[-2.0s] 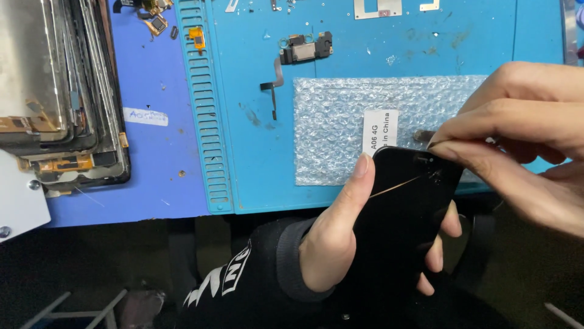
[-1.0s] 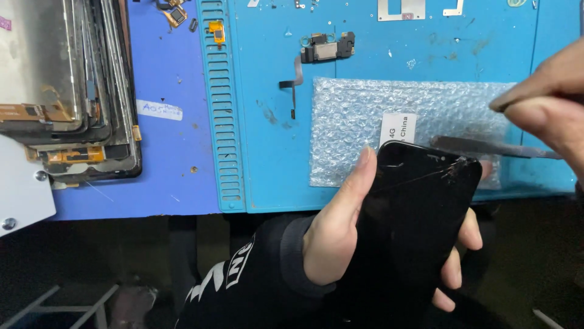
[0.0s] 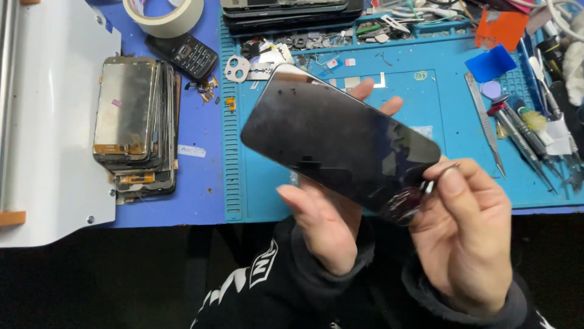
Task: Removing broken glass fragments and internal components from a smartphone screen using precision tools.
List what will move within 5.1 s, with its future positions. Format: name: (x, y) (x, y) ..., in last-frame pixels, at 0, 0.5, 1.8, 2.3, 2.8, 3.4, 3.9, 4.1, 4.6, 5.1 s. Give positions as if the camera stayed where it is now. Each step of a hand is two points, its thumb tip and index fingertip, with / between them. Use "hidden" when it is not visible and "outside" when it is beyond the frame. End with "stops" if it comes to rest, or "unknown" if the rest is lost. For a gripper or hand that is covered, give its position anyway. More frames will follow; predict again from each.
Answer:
cracked black smartphone screen: (339, 146) (321, 149) (321, 145) (328, 148) (334, 153) (367, 160) (361, 169) (364, 175) (361, 179) (344, 170)
small thin metal blade: (431, 184) (419, 174) (402, 166) (404, 173) (396, 164) (411, 123) (418, 117) (420, 111) (417, 113) (396, 143)
left hand: (291, 207)/(330, 99) (244, 146)/(333, 114) (255, 171)/(338, 127) (259, 172)/(354, 138) (269, 169)/(359, 139) (294, 162)/(367, 115) (294, 177)/(370, 121) (299, 189)/(375, 126) (298, 190)/(376, 124) (274, 168)/(362, 128)
right hand: (455, 177)/(436, 178) (433, 173)/(426, 166) (408, 172)/(411, 159) (409, 174)/(414, 165) (401, 164)/(408, 158) (412, 128)/(420, 128) (409, 122)/(421, 120) (412, 117)/(424, 114) (410, 120)/(420, 117) (396, 147)/(402, 144)

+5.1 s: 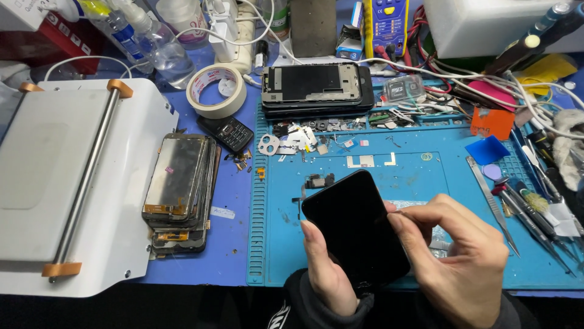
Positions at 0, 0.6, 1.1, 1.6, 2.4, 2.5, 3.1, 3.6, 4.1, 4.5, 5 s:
cracked black smartphone screen: (356, 230) (343, 226) (356, 230) (349, 229) (349, 225) (351, 228) (364, 229) (361, 229) (355, 232) (347, 228) (349, 228)
small thin metal blade: (396, 212) (401, 243) (398, 219) (400, 230) (402, 238) (402, 235) (402, 201) (397, 188) (396, 216) (404, 247) (406, 245)
left hand: (302, 225)/(369, 200) (284, 221)/(350, 193) (297, 224)/(367, 201) (289, 224)/(364, 202) (289, 217)/(362, 198) (292, 217)/(367, 200) (311, 219)/(376, 200) (309, 219)/(364, 192) (300, 218)/(365, 200) (287, 215)/(355, 195) (288, 215)/(358, 198)
right hand: (396, 215)/(400, 213) (406, 248)/(410, 244) (397, 224)/(402, 220) (400, 235)/(406, 233) (405, 244)/(411, 241) (405, 240)/(410, 238) (401, 206)/(407, 209) (394, 193)/(400, 197) (396, 221)/(402, 222) (409, 254)/(414, 250) (408, 251)/(413, 248)

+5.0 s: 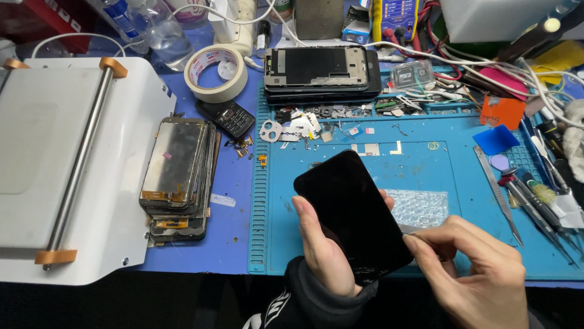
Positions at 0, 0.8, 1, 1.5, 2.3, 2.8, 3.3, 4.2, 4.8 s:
cracked black smartphone screen: (353, 216) (373, 222) (372, 222) (362, 222) (351, 217) (353, 224) (365, 223) (377, 229) (354, 212)
small thin metal blade: (410, 234) (409, 176) (407, 175) (408, 218) (414, 246) (413, 249) (407, 211) (417, 187) (430, 245)
left hand: (291, 202)/(364, 185) (316, 207)/(378, 191) (316, 209)/(376, 185) (302, 207)/(374, 191) (286, 203)/(354, 178) (290, 205)/(354, 180) (309, 209)/(378, 193) (327, 216)/(381, 193) (299, 205)/(366, 198)
right hand: (412, 240)/(417, 237) (408, 180)/(413, 185) (407, 180)/(412, 186) (409, 226)/(414, 225) (421, 254)/(426, 253) (417, 253)/(422, 251) (403, 213)/(412, 215) (412, 190)/(421, 195) (414, 241)/(421, 239)

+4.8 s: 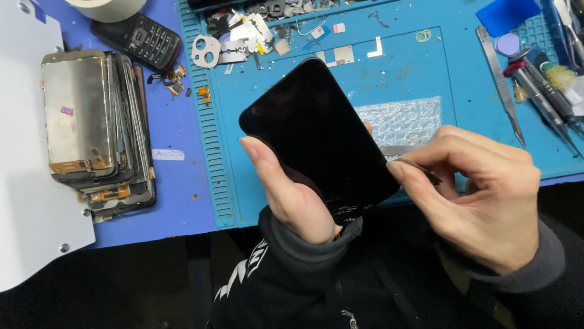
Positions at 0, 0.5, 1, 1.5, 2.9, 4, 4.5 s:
cracked black smartphone screen: (320, 140) (317, 140) (347, 160) (367, 171) (368, 259) (297, 159) (299, 134)
small thin metal blade: (418, 169) (419, 178) (410, 127) (440, 119) (431, 194) (390, 191) (390, 141)
left hand: (243, 141)/(335, 118) (238, 142)/(326, 115) (274, 149)/(352, 127) (299, 149)/(396, 130) (332, 217)/(402, 234) (188, 184)/(264, 97) (201, 152)/(282, 82)
right hand: (397, 165)/(406, 163) (401, 176)/(411, 174) (400, 130)/(411, 136) (429, 121)/(446, 135) (435, 201)/(428, 191) (403, 194)/(394, 187) (402, 143)/(396, 129)

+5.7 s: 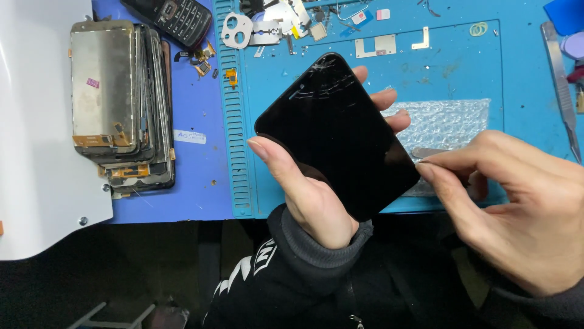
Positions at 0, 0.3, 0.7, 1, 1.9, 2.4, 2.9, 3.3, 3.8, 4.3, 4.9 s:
cracked black smartphone screen: (338, 137) (341, 137) (360, 147) (379, 167) (346, 156) (338, 144) (349, 148) (347, 149) (346, 152) (361, 161) (376, 171)
small thin metal blade: (421, 162) (419, 150) (425, 126) (443, 106) (430, 172) (478, 179) (422, 152) (416, 148) (413, 152) (413, 110) (426, 77)
left hand: (242, 146)/(343, 83) (245, 148)/(349, 79) (266, 147)/(375, 80) (287, 150)/(402, 82) (244, 139)/(348, 76) (236, 130)/(309, 64) (253, 127)/(320, 63) (251, 134)/(316, 62) (255, 138)/(327, 71) (276, 151)/(355, 75) (295, 155)/(369, 82)
right hand: (426, 166)/(429, 154) (424, 155)/(430, 146) (425, 128)/(432, 124) (439, 114)/(448, 112) (435, 188)/(440, 179) (489, 180)/(487, 164) (432, 158)/(435, 148) (425, 154)/(428, 144) (418, 156)/(425, 153) (421, 114)/(430, 121) (428, 83)/(441, 85)

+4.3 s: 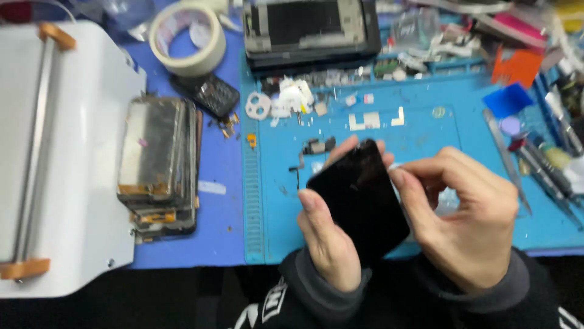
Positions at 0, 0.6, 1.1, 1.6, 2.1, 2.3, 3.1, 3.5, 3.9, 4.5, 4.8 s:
cracked black smartphone screen: (360, 203) (371, 211) (365, 209) (376, 218) (359, 211) (353, 213) (369, 215) stops
small thin metal blade: (394, 167) (398, 145) (402, 170) (408, 155) (398, 186) (399, 204) (403, 152) (403, 165) (406, 167) (407, 177) (408, 173)
left hand: (297, 193)/(352, 144) (311, 196)/(361, 148) (301, 192)/(355, 143) (314, 197)/(368, 154) (291, 189)/(348, 145) (285, 190)/(343, 146) (308, 191)/(368, 152) (303, 187)/(367, 151) (305, 190)/(368, 154) stops
right hand: (400, 170)/(407, 175) (400, 149)/(408, 150) (406, 175)/(411, 175) (409, 159)/(415, 162) (401, 188)/(409, 191) (402, 206)/(410, 209) (407, 152)/(416, 157) (404, 166)/(413, 168) (407, 168)/(416, 171) (409, 176)/(419, 180) (410, 173)/(419, 176)

